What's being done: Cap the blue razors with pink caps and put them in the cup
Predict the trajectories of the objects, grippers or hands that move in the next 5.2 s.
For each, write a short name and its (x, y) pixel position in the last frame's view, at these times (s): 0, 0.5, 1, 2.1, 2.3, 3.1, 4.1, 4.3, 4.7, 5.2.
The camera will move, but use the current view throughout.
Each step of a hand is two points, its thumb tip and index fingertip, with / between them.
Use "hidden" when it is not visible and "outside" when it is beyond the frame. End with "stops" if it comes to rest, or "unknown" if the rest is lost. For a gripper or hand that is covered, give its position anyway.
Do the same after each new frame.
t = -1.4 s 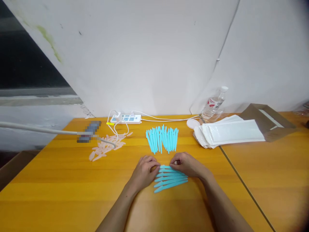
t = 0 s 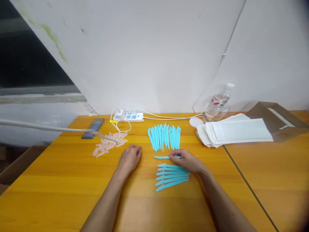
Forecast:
blue razor: (172, 166) (172, 166) (172, 166) (172, 166) (172, 166) (172, 166) (172, 166) (180, 177) (173, 177) (173, 177)
blue razor: (168, 157) (167, 155) (169, 160) (175, 171) (175, 171) (175, 171) (175, 171) (181, 174) (173, 174) (173, 174)
blue razor: hidden hidden hidden (177, 137) (178, 138) (168, 156) (174, 167) (180, 170) (174, 171) (174, 171)
pink razor cap: (140, 149) (150, 152) (158, 157) (160, 171) stops
pink razor cap: hidden hidden hidden hidden (120, 141) (151, 149) (164, 163) (163, 165) (160, 169) (160, 169)
bunch of capped blue razors: (172, 177) (172, 177) (172, 177) (172, 177) (172, 177) (172, 177) (172, 177) (179, 185) (172, 189) (172, 189)
left hand: (141, 151)/(141, 153) (147, 153)/(146, 153) (157, 158)/(156, 159) (154, 167)/(158, 157) (128, 144)/(130, 142) (147, 150)/(147, 150) (167, 170)/(170, 162) (175, 185)/(179, 170) (157, 173)/(160, 160) (120, 150)/(120, 151)
right hand: (170, 157)/(170, 161) (169, 153)/(171, 161) (169, 157)/(176, 165) (177, 138)/(178, 139) (178, 137)/(177, 140) (168, 155)/(167, 162) (174, 161)/(178, 167) (176, 147)/(178, 151) (177, 138)/(178, 139) (176, 138)/(177, 138)

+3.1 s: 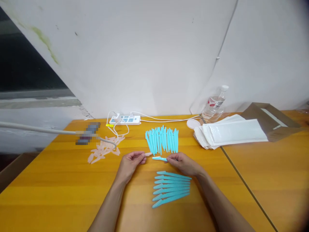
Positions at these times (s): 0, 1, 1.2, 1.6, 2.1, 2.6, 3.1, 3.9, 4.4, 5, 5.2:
blue razor: (172, 179) (172, 179) (179, 182) (172, 182) (172, 182) (172, 182) (172, 182) (172, 182) (172, 182) (172, 182) (179, 185)
blue razor: (173, 175) (173, 175) (180, 179) (172, 179) (172, 179) (172, 179) (172, 179) (172, 179) (172, 179) (172, 179) (180, 182)
blue razor: (167, 160) (172, 172) (179, 175) (173, 176) (173, 176) (173, 176) (173, 176) (173, 176) (173, 176) (173, 176) (181, 179)
blue razor: hidden hidden hidden (176, 142) (174, 142) (175, 142) (163, 155) (162, 157) (162, 157) (172, 173) (180, 176)
pink razor cap: (148, 154) (162, 169) (160, 171) (157, 177) stops
pink razor cap: hidden hidden hidden (115, 154) (116, 152) (117, 153) (145, 152) (148, 156) (147, 156) (159, 169) (159, 170)
bunch of capped blue razors: (171, 190) (171, 190) (177, 193) (171, 195) (171, 195) (171, 195) (171, 195) (171, 195) (171, 195) (171, 195) (177, 197)
left hand: (145, 155)/(144, 154) (165, 175)/(168, 166) (175, 191)/(178, 174) (155, 179)/(158, 165) (116, 155)/(117, 156) (120, 157)/(123, 155) (144, 151)/(143, 151) (147, 153)/(147, 159) (145, 153)/(144, 160) (164, 172)/(166, 168) (176, 193)/(178, 173)
right hand: (166, 159)/(166, 166) (172, 166)/(177, 171) (174, 150)/(176, 154) (175, 140)/(176, 142) (173, 141)/(175, 141) (176, 139)/(175, 141) (166, 153)/(163, 156) (164, 155)/(163, 160) (165, 155)/(163, 159) (173, 168)/(178, 175) (176, 155)/(178, 160)

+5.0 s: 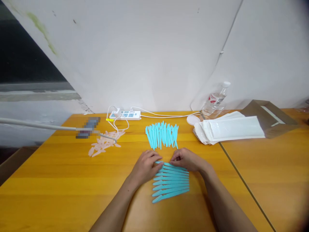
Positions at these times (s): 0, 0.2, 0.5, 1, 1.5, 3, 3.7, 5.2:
blue razor: (171, 175) (178, 177) (173, 180) (170, 180) stops
blue razor: (172, 172) (179, 175) (174, 177) (170, 176) stops
blue razor: (172, 169) (180, 172) (174, 174) (171, 173) stops
blue razor: (171, 166) (179, 169) (173, 171) (170, 170) stops
blue razor: hidden hidden (174, 139) (165, 149) (163, 153) (170, 164) stops
blue razor: hidden hidden hidden hidden hidden hidden (174, 137) (163, 148)
pink razor cap: hidden hidden hidden (119, 146) (144, 151) (160, 163) stops
left hand: (164, 165)/(166, 161) (175, 185)/(178, 166) (161, 179)/(165, 163) (121, 147)/(122, 147) (144, 151)/(146, 146) (158, 162)/(161, 161) (152, 164)/(156, 154) (142, 149)/(142, 146)
right hand: (173, 162)/(177, 168) (175, 149)/(178, 154) (175, 138)/(176, 139) (167, 153)/(167, 151) (165, 154)/(167, 161) unknown

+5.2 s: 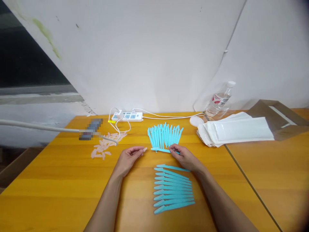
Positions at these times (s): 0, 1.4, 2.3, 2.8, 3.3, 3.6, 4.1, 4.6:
blue razor: (173, 184) (173, 184) (184, 196) (172, 195) stops
blue razor: (173, 180) (173, 180) (185, 193) (172, 191) stops
blue razor: (173, 177) (173, 177) (186, 190) (173, 187) stops
blue razor: (172, 173) (172, 173) (183, 186) (173, 183) stops
blue razor: (173, 168) (173, 168) (180, 179) (175, 178) stops
blue razor: (166, 150) (172, 162) (179, 174) (175, 174) stops
blue razor: hidden hidden (181, 136) (180, 136) (188, 138) (170, 149) (166, 152) (171, 163)
pink razor cap: (144, 150) (162, 161) (161, 168) (161, 172) stops
pink razor cap: hidden hidden hidden (115, 141) (123, 146) (145, 146) (151, 150) (162, 162)
bunch of capped blue razors: (174, 197) (174, 197) (179, 209) (172, 209) stops
left hand: (144, 151)/(144, 148) (161, 161)/(165, 159) (179, 220)/(187, 189) (120, 141)/(120, 140) (122, 148)/(124, 145) (144, 147)/(143, 146) (150, 151)/(151, 149) (160, 162)/(164, 163)
right hand: (170, 150)/(169, 153) (175, 159)/(177, 164) (180, 138)/(182, 141) (180, 136)/(185, 138) (189, 142)/(192, 142) (174, 149)/(172, 151) (170, 152)/(168, 155) (175, 163)/(176, 168)

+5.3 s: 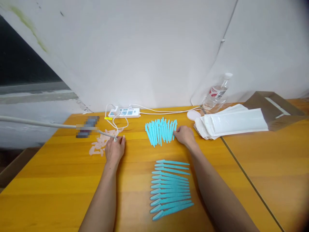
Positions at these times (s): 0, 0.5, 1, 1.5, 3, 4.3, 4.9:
blue razor: (175, 130) (177, 131) (165, 146) (164, 147) (175, 159) (171, 159) (171, 159)
blue razor: hidden (174, 130) (174, 130) (174, 130) (174, 130) (168, 143) (167, 147)
pink razor cap: (122, 139) (132, 140) (132, 145) (146, 149) hidden (160, 158) (160, 158)
pink razor cap: hidden hidden hidden hidden hidden (115, 149) (148, 144)
left hand: (124, 137)/(124, 139) (133, 141)/(134, 140) (132, 146)/(135, 146) (146, 147)/(146, 146) (169, 171)/(175, 163) (112, 154)/(113, 149) (147, 142)/(148, 144)
right hand: (175, 131)/(177, 135) (181, 135)/(179, 135) (168, 146)/(167, 148) (167, 147)/(166, 150) (176, 132)/(180, 129) (171, 145)/(171, 146) (170, 146)/(170, 150)

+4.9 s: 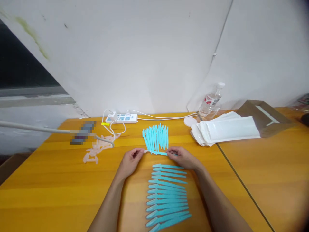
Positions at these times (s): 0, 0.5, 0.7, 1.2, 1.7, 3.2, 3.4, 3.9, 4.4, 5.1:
blue razor: (167, 197) (167, 197) (167, 197) (167, 197) (167, 197) (167, 197) (167, 197) (167, 197) (171, 200) (168, 206)
blue razor: (167, 192) (167, 192) (167, 192) (167, 192) (167, 192) (167, 192) (167, 192) (167, 192) (176, 196) (168, 201)
blue razor: (168, 188) (168, 188) (168, 188) (168, 188) (168, 188) (168, 188) (168, 188) (168, 188) (179, 193) (168, 196)
blue razor: (167, 184) (167, 184) (167, 184) (167, 184) (167, 184) (167, 184) (167, 184) (167, 184) (178, 189) (168, 192)
blue razor: (169, 179) (169, 179) (169, 179) (169, 179) (169, 179) (169, 179) (169, 179) (169, 179) (177, 186) (169, 188)
blue razor: (169, 175) (169, 175) (169, 175) (169, 175) (169, 175) (169, 175) (169, 175) (169, 175) (177, 183) (170, 184)
blue razor: (169, 171) (169, 171) (169, 171) (169, 171) (169, 171) (169, 171) (169, 171) (169, 171) (178, 180) (171, 181)
blue razor: (169, 166) (169, 166) (169, 166) (169, 166) (169, 166) (169, 166) (169, 166) (169, 166) (178, 177) (172, 178)
blue razor: (164, 154) (162, 153) (161, 153) (166, 160) (171, 163) (169, 166) (169, 166) (169, 166) (178, 174) (172, 174)
blue razor: hidden hidden hidden hidden (168, 137) (160, 152) (160, 152) (168, 160) (176, 170) (174, 171)
blue razor: hidden hidden hidden hidden hidden hidden hidden hidden (165, 136) (177, 135)
pink razor cap: (146, 151) (145, 150) (147, 153) (156, 158) hidden (158, 164) stops
pink razor cap: hidden hidden hidden hidden hidden (149, 153) (149, 154) (160, 159) (161, 160) (162, 162)
bunch of capped blue razors: (168, 210) (168, 210) (168, 210) (168, 210) (168, 210) (168, 210) (168, 210) (168, 210) (168, 215) (171, 220)
left hand: (144, 149)/(146, 151) (143, 151)/(145, 151) (146, 152)/(148, 153) (155, 158)/(157, 159) (168, 173)/(172, 167) (146, 154)/(148, 153) (148, 154)/(149, 154) (159, 160)/(163, 158) (175, 194)/(179, 174) (82, 171)/(88, 163)
right hand: (167, 153)/(167, 157) (164, 151)/(167, 161) (163, 151)/(170, 161) (164, 155)/(170, 162) (168, 139)/(171, 139) (163, 152)/(160, 152) (163, 153)/(160, 152) (169, 158)/(174, 165) (172, 139)/(173, 141) (176, 138)/(177, 140)

